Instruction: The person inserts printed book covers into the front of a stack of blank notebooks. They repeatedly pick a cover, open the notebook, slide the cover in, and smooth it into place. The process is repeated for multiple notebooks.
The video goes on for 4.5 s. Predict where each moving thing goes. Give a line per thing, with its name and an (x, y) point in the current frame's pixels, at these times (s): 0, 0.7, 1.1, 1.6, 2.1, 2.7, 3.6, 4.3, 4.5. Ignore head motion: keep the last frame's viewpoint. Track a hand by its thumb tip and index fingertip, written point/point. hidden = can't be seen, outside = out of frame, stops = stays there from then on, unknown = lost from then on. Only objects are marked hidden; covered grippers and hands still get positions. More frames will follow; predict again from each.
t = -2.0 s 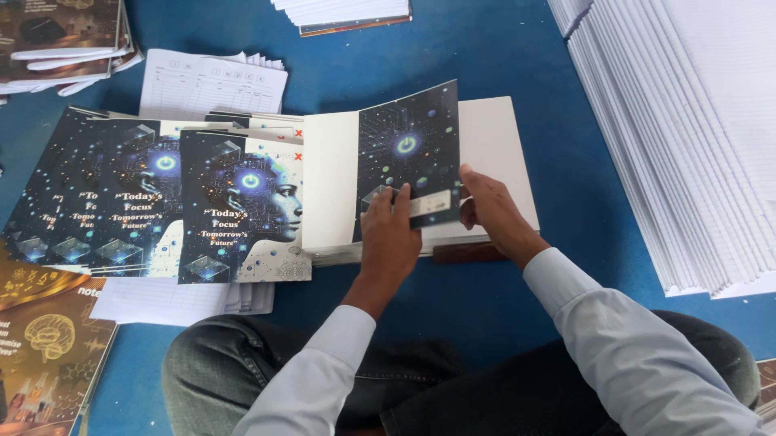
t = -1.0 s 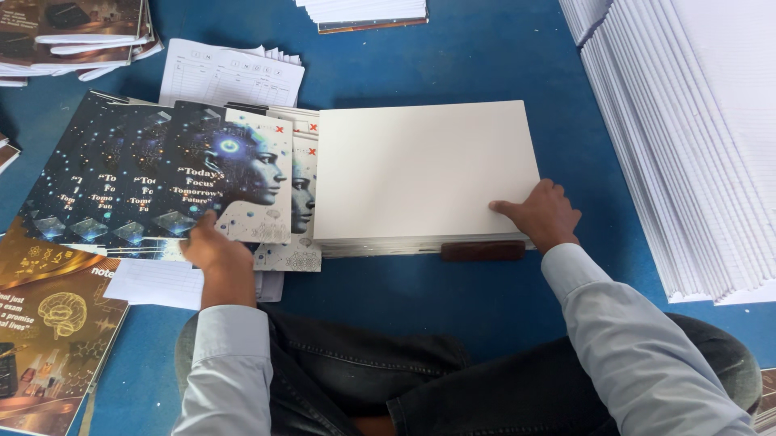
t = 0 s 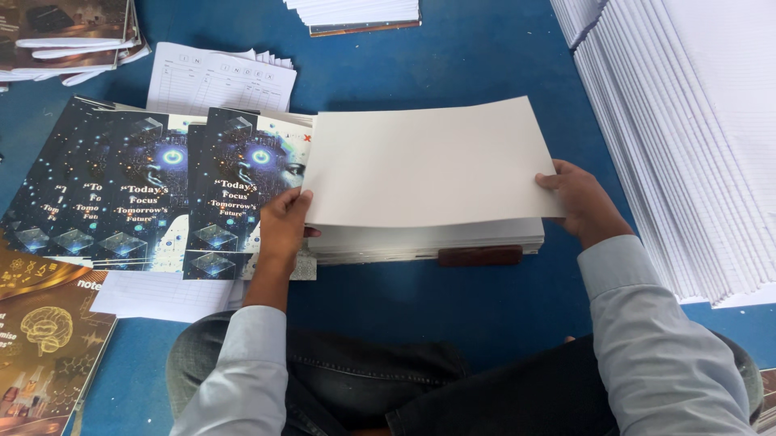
dark printed cover sheet with white inside: (428, 167) (460, 165) (481, 147) (468, 163) (444, 143) (434, 158) stops
left hand: (310, 193)/(311, 187) (367, 212)/(359, 195) (372, 204)/(363, 186) (384, 207)/(373, 188) (382, 205)/(374, 186) (378, 196)/(373, 193) (379, 197)/(376, 192) (375, 195)/(380, 171) (390, 193)/(391, 184)
right hand: (539, 171)/(539, 165) (565, 124)/(547, 137) (547, 106)/(519, 112) (498, 139)/(502, 114) (453, 183)/(456, 145) (431, 194)/(438, 150) (426, 199)/(433, 157) stops

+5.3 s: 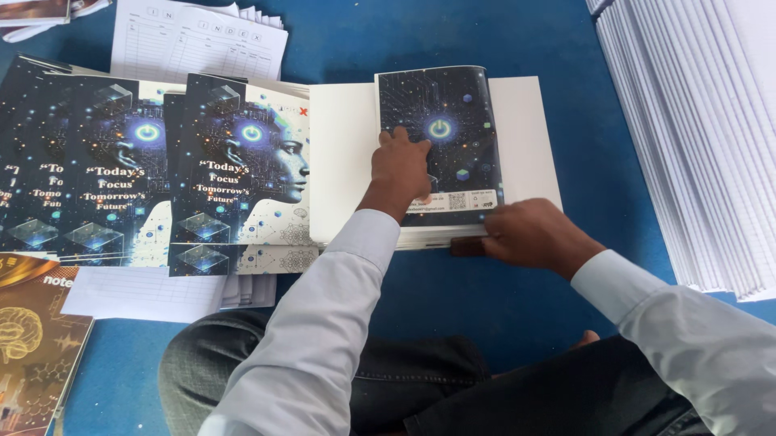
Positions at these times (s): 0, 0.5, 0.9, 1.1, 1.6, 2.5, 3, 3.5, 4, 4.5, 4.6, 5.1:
dark printed cover sheet with white inside: (439, 148) (437, 151) (437, 149) (436, 150) (433, 149) (435, 152) (434, 155) (434, 156) (434, 152) (436, 152) (438, 149) (421, 136)
brown wooden creasing block: (483, 247) (485, 255) (480, 232) (486, 194) (479, 202) (484, 81) (477, 107) (477, 187) (481, 235) (497, 259) stops
left hand: (424, 200)/(425, 147) (419, 203)/(422, 149) (417, 201)/(421, 152) (418, 198)/(420, 152) (414, 200)/(420, 150) (411, 187)/(419, 147) (416, 188)/(417, 153) (416, 193)/(416, 158) (415, 197)/(419, 149) (420, 189)/(424, 161) (430, 200)/(435, 170) (434, 184)/(429, 155)
right hand: (486, 238)/(497, 238) (493, 257)/(500, 254) (499, 234)/(485, 230) (503, 200)/(481, 178) (491, 207)/(473, 183) (492, 89)/(488, 59) (490, 114)/(478, 88) (487, 191)/(469, 171) (491, 238)/(472, 227) (491, 195)/(501, 179) (494, 189)/(498, 178) (499, 168)/(480, 168)

